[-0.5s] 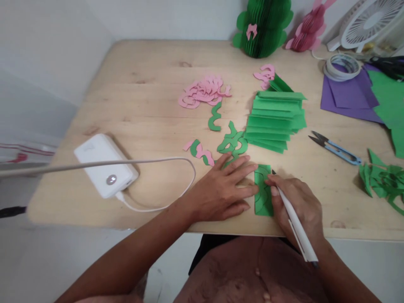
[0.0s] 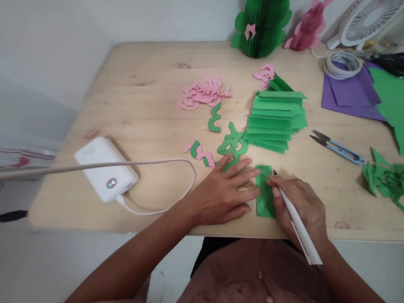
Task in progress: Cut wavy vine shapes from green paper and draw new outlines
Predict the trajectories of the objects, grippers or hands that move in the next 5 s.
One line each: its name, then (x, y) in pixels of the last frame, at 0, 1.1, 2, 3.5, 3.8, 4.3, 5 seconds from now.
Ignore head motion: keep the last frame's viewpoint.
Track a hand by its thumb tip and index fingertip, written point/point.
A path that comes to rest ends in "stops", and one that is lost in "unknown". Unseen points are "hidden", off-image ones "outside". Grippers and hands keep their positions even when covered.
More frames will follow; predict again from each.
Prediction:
white pen: (297, 220) (315, 200) (314, 198) (314, 200) (315, 201) (318, 203) (318, 203)
right hand: (275, 189)/(269, 181) (270, 186)/(273, 189) (270, 186)/(272, 189) (270, 186)/(272, 189) (270, 186)/(272, 189) (270, 186)/(274, 189) (273, 186)/(275, 190)

